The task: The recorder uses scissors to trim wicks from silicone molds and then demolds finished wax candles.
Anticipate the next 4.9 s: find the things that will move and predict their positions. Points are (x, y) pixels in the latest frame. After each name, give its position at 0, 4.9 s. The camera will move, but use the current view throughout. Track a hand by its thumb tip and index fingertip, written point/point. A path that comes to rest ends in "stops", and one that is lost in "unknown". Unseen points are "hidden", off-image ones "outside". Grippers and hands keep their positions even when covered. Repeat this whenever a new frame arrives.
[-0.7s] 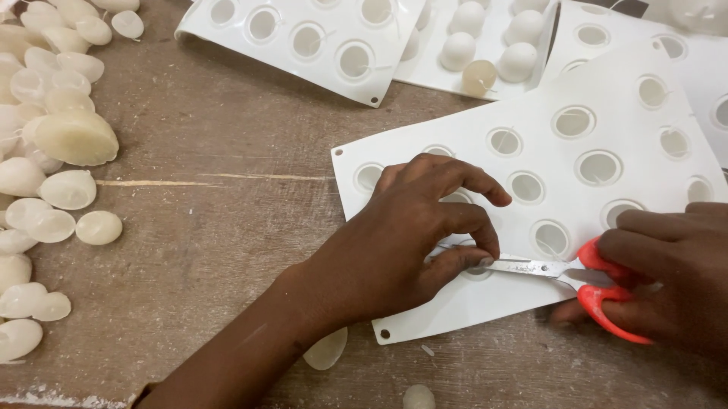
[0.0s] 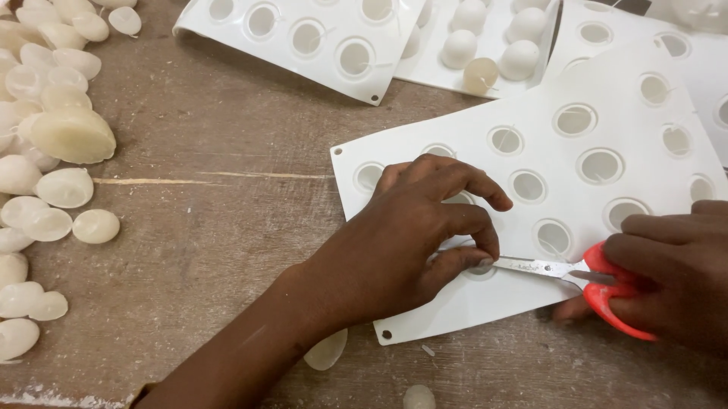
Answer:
white silicone mold with round cavities: (537, 193) (511, 168)
left hand: (483, 273)/(483, 263) (418, 252)/(398, 250)

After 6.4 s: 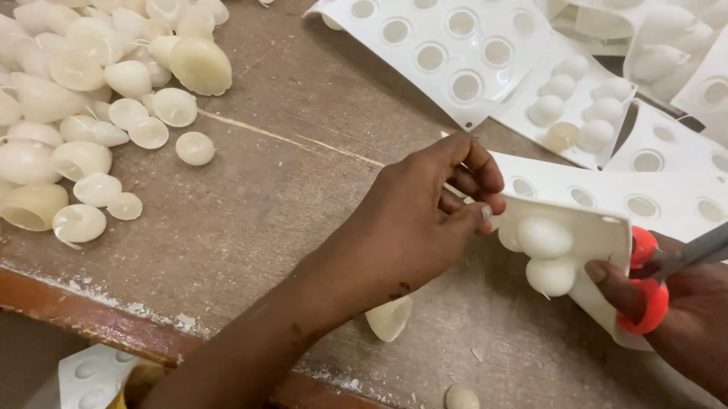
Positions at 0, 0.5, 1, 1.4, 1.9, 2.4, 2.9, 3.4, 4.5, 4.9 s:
red-handled scissors: (660, 267) (646, 242) (622, 270) (609, 279) (607, 280) (600, 282) (594, 285) (589, 293) (576, 304) (574, 303)
white silicone mold with round cavities: (591, 233) (606, 227) (621, 232) (620, 237) (611, 238) (615, 236) (613, 236) (613, 236) (612, 249) (608, 250)
left hand: (480, 205)/(498, 186) (524, 231)/(523, 214) (544, 239)/(549, 214) (534, 235)/(541, 214) (523, 239)/(522, 221) (526, 247)/(530, 219) (549, 269)/(546, 237) (532, 262)/(534, 236) (529, 271)/(534, 244) (520, 273)/(526, 244)
right hand: (594, 272)/(590, 262) (578, 271)/(581, 266) (560, 288)/(572, 291) (559, 297)/(550, 278) (556, 296)/(553, 273) (554, 299)/(553, 285) (548, 299)/(548, 290) (547, 308)/(551, 298) (547, 320)/(538, 294) (544, 320)/(540, 301)

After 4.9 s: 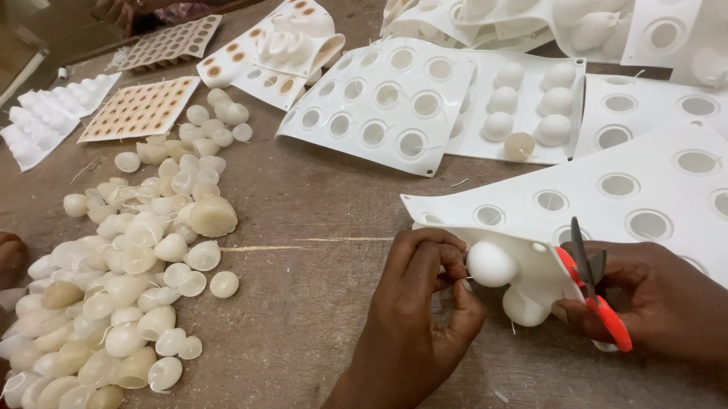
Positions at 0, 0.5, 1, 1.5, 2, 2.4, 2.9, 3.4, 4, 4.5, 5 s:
red-handled scissors: (589, 284) (589, 284) (586, 285) (589, 290) (589, 376) outside (583, 403) (601, 399) (593, 387) (591, 394) (616, 398)
white silicone mold with round cavities: (578, 227) (578, 227) (576, 228) (580, 228) (579, 244) (581, 260) (586, 250) (592, 273) (583, 277) (593, 277) (601, 277)
left hand: (469, 293)/(463, 264) (476, 307)/(469, 251) (477, 294)/(466, 264) (468, 303)/(464, 282) (417, 253)/(411, 249) (452, 311)/(451, 297) (408, 266)/(407, 248) (448, 323)/(442, 318) (453, 316)/(454, 322) (462, 322)/(451, 314) (445, 304)/(442, 295)
right hand: (562, 313)/(555, 291) (562, 312)/(550, 286) (561, 310)/(557, 289) (554, 312)/(557, 293) (591, 363)/(579, 339) (604, 396)/(530, 369) (597, 404)/(535, 358) (600, 400)/(566, 385) (573, 402)/(557, 384) (585, 408)/(561, 382) outside/(616, 386)

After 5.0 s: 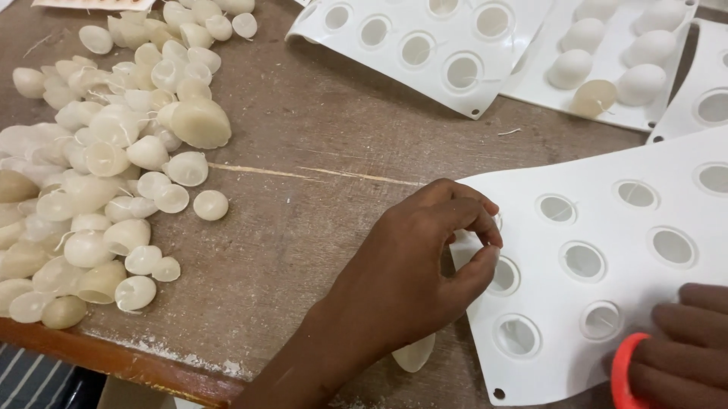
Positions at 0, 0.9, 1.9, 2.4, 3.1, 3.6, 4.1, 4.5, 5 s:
red-handled scissors: (624, 373) (590, 268) (583, 270) (601, 279) (626, 190) (645, 181) (615, 235) (599, 232) (599, 239)
left hand: (490, 260)/(487, 249) (490, 260)/(489, 249) (499, 262)/(493, 247) (447, 220)/(434, 217) (513, 243)/(499, 217) (487, 210)/(480, 209) (484, 204)/(481, 204) (478, 200)/(473, 201) (478, 199)/(474, 205)
right hand: (624, 384)/(629, 362) (605, 321)/(622, 246) (597, 321)/(611, 258) (634, 330)/(633, 255) (655, 206)/(659, 189) (621, 253)/(678, 199) (627, 288)/(676, 251) (614, 280)/(658, 252) (617, 278)/(664, 259)

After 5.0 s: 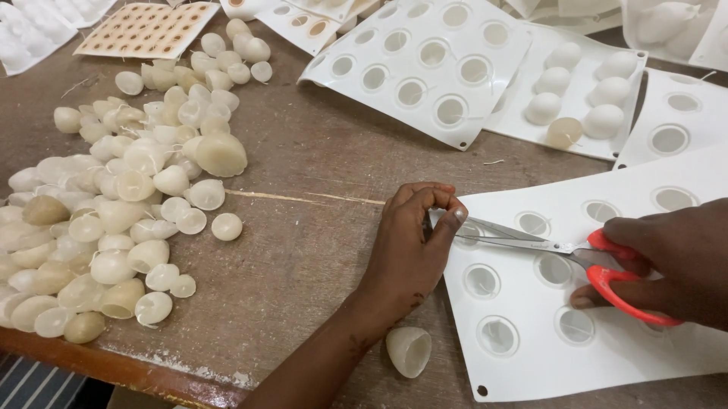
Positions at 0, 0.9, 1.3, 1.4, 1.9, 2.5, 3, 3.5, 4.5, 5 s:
red-handled scissors: (576, 253) (542, 244) (547, 245) (555, 241) (590, 219) (622, 200) (655, 331) outside hidden hidden
white silicone mold with round cavities: (626, 261) (626, 261) (626, 261) (626, 261) (626, 261) (626, 261) (613, 274) (648, 289) outside (387, 240)
left hand: (461, 211)/(459, 218) (469, 217)/(467, 218) (456, 208)/(456, 210) (438, 195)/(437, 196) (446, 240)/(463, 238) (412, 201)/(415, 193) (484, 262)/(484, 208) (642, 355)/(602, 233) outside (336, 299)/(325, 230)
right hand: (593, 288)/(634, 270) (561, 274)/(593, 257) (567, 273)/(612, 268) (569, 276)/(614, 259) (602, 276)/(642, 235) (645, 231)/(660, 203) unknown

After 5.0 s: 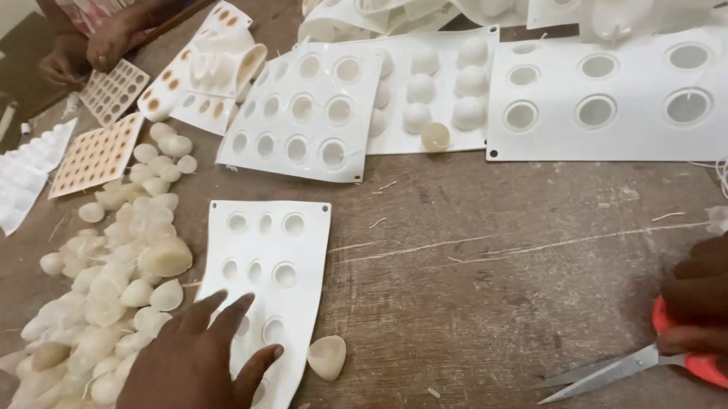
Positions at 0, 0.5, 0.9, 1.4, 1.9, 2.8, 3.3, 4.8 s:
red-handled scissors: hidden (648, 366) (648, 347) (639, 376) (629, 355) (641, 356) (635, 355) (654, 357)
white silicone mold with round cavities: (259, 304) (243, 332) stops
glossy white silicone mold with wicks: (296, 109) (296, 109) (296, 109) (296, 109) (296, 109) (296, 109) (298, 122) (474, 219)
hollow cone-shaped wax candle: (326, 357) (372, 341) (400, 309) (194, 292) stops
left hand: (270, 352)/(244, 294) (365, 368)/(358, 338) (402, 334)/(399, 301) outside (430, 397)/(418, 384) (247, 221)/(235, 227) (338, 213)/(330, 142) (377, 322)/(391, 243)

